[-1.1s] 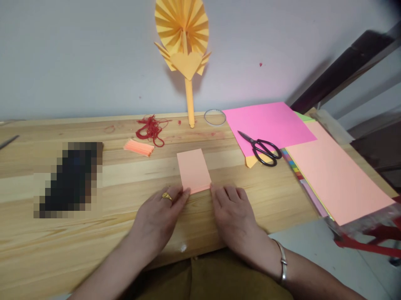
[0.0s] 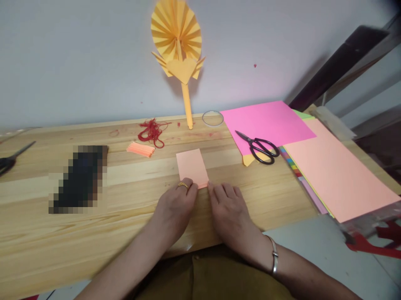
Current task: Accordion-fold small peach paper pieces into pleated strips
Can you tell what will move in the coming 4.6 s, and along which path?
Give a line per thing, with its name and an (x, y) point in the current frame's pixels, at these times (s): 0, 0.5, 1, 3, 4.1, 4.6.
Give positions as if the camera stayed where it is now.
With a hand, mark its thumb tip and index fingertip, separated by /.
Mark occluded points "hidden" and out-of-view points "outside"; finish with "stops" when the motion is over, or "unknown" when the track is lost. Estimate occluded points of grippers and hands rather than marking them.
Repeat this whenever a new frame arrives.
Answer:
small peach paper sheet: (192, 168) (189, 167) (206, 143) (194, 174) (195, 178) (195, 178)
left hand: (188, 192)/(194, 193) (193, 186)/(194, 186) (180, 182)/(180, 168) (186, 197)/(196, 195) (184, 198)/(188, 195) (184, 197)/(188, 196)
right hand: (217, 201)/(208, 185) (209, 189)/(207, 179) (224, 165)/(218, 158) (209, 226)/(193, 225) (213, 191)/(212, 196) (212, 188)/(214, 194)

